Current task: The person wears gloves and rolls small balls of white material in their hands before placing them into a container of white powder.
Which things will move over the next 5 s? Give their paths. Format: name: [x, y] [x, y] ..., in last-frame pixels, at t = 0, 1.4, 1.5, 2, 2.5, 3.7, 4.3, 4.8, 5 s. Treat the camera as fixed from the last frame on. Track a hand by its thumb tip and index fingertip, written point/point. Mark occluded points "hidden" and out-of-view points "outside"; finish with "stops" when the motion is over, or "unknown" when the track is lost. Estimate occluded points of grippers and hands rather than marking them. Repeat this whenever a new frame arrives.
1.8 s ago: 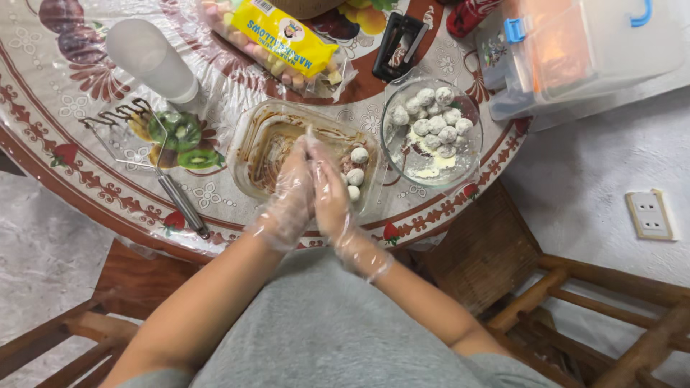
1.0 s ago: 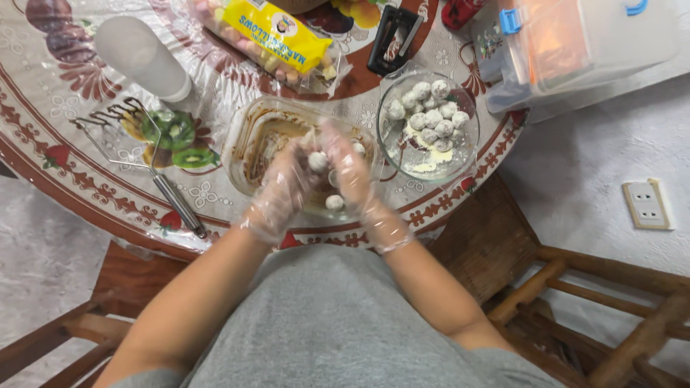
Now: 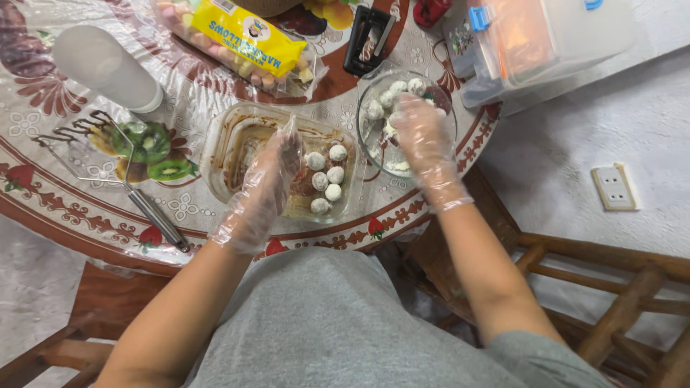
white powdered ball: [374, 110] [361, 119] [374, 112] [312, 148] hidden hidden [307, 162] hidden hidden
left hand: [281, 135]/[298, 136] [324, 121]/[337, 129] [313, 120]/[330, 125] [298, 123]/[323, 125] [272, 155]/[278, 143] [294, 135]/[312, 140] [284, 146]/[304, 146] [293, 139]/[313, 140] [291, 135]/[308, 134]
right hand: [394, 113]/[399, 95] [362, 118]/[367, 106] [380, 120]/[378, 115] [319, 146]/[313, 125] [283, 144]/[271, 128] [293, 152]/[284, 124] [316, 116]/[296, 97] [275, 146]/[259, 110] [279, 149]/[278, 110]

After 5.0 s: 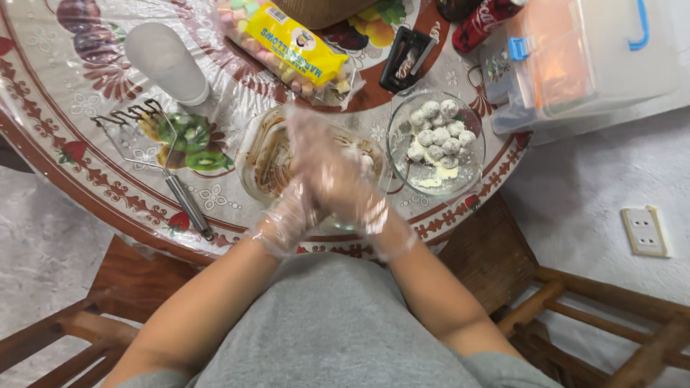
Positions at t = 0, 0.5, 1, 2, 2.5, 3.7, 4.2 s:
left hand: [317, 142]/[333, 143] [313, 138]/[333, 139] [315, 134]/[333, 135] [308, 140]/[324, 145] [297, 130]/[317, 136] [302, 131]/[321, 139] [309, 138]/[333, 141]
right hand: [304, 155]/[306, 117] [308, 154]/[295, 125] [310, 163]/[293, 135] [422, 126]/[414, 107] [401, 147]/[408, 134] [296, 149]/[297, 116] [316, 154]/[314, 129]

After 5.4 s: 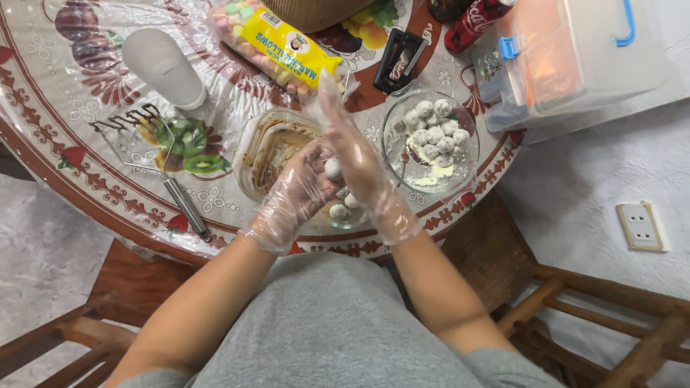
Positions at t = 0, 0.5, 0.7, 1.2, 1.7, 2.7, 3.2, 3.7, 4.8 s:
white powdered ball: [333, 167] hidden hidden hidden [317, 168] [323, 167] hidden hidden hidden
white powdered ball: [442, 108] [442, 108] [442, 108] [442, 108] [441, 111] [440, 116] [351, 155] hidden hidden
left hand: [319, 138]/[341, 141] [312, 138]/[333, 137] [321, 148]/[344, 149] [326, 142]/[348, 143] [287, 143]/[308, 143] [290, 136]/[310, 143] [326, 134]/[350, 138] [290, 134]/[317, 132] [316, 141]/[332, 141]
right hand: [334, 131]/[324, 89] [307, 159]/[300, 116] [317, 147]/[312, 116] [328, 146]/[323, 120] [441, 109]/[448, 92] [433, 121]/[444, 105] [355, 163]/[357, 141] [297, 157]/[291, 129] [321, 155]/[311, 125]

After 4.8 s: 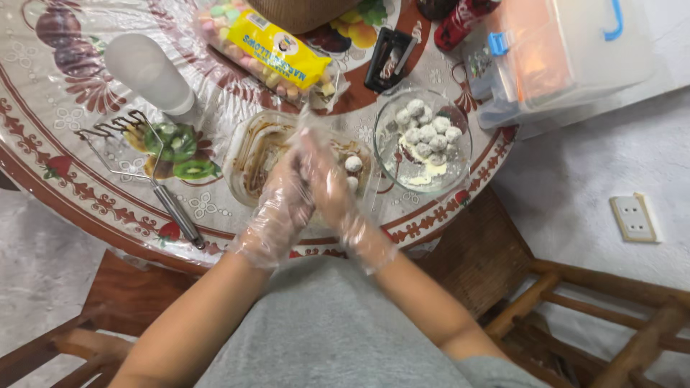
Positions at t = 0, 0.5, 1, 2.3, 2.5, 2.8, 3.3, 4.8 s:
white powdered ball: hidden hidden [310, 160] hidden hidden hidden hidden [317, 186]
left hand: [303, 139]/[320, 139] [302, 135]/[322, 131] [295, 134]/[316, 130] [310, 144]/[329, 149] [301, 139]/[319, 143] [300, 138]/[323, 137] [292, 142]/[309, 143] [286, 149]/[299, 148]
right hand: [307, 154]/[297, 123] [288, 138]/[292, 93] [323, 142]/[304, 107] [293, 158]/[285, 144] [297, 170]/[283, 152] [298, 167]/[283, 148] [304, 180]/[292, 159] [401, 123]/[412, 104]

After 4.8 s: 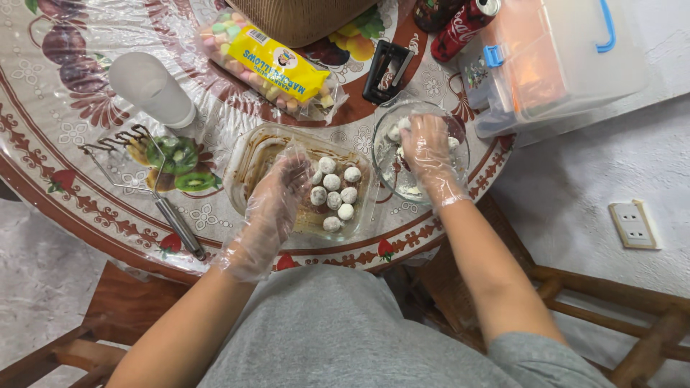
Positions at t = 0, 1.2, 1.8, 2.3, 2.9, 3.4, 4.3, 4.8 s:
white powdered ball: [410, 130] hidden hidden hidden hidden [297, 197] [301, 214] [301, 214]
white powdered ball: hidden [393, 134] [393, 134] [393, 134] [393, 134] [393, 134] [396, 139] [367, 155]
left hand: [289, 159]/[302, 159] [304, 158]/[326, 161] [299, 165]/[312, 156] [308, 155]/[333, 160] [300, 159]/[320, 157] [273, 164]/[295, 169] [271, 149]/[293, 152] [309, 158]/[334, 163]
right hand: [401, 133]/[412, 115] [297, 151]/[289, 134] [313, 160]/[302, 146] [308, 162]/[299, 144] [306, 165]/[296, 145] [407, 138]/[425, 108] [386, 138]/[393, 127] [368, 164]/[370, 150]

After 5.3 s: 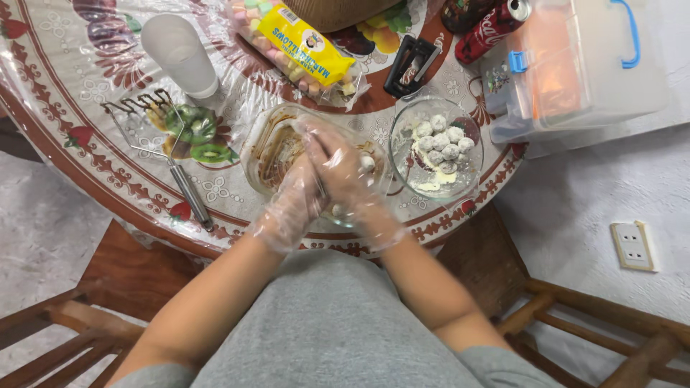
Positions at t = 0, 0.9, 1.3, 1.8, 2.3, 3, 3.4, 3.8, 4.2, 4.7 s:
white powdered ball: [370, 148] [331, 164] [326, 167] [320, 170] [311, 175] [311, 175] [311, 175] [311, 175] hidden hidden
white powdered ball: hidden hidden hidden [455, 150] [455, 150] hidden hidden hidden [433, 139] [333, 168]
left hand: [319, 132]/[342, 136] [314, 140]/[332, 152] [318, 138]/[335, 142] [319, 128]/[341, 139] [273, 139]/[297, 147] [296, 131]/[318, 141] [281, 129]/[306, 137] [270, 116]/[295, 123] [304, 130]/[306, 133] [323, 139]/[344, 142]
right hand: [308, 137]/[312, 125] [332, 146]/[321, 125] [319, 155]/[310, 133] [322, 155]/[314, 136] [355, 123]/[337, 109] [445, 142]/[447, 133] [437, 147]/[437, 130] [428, 148]/[438, 122] [421, 146]/[427, 132] [340, 154]/[337, 137]

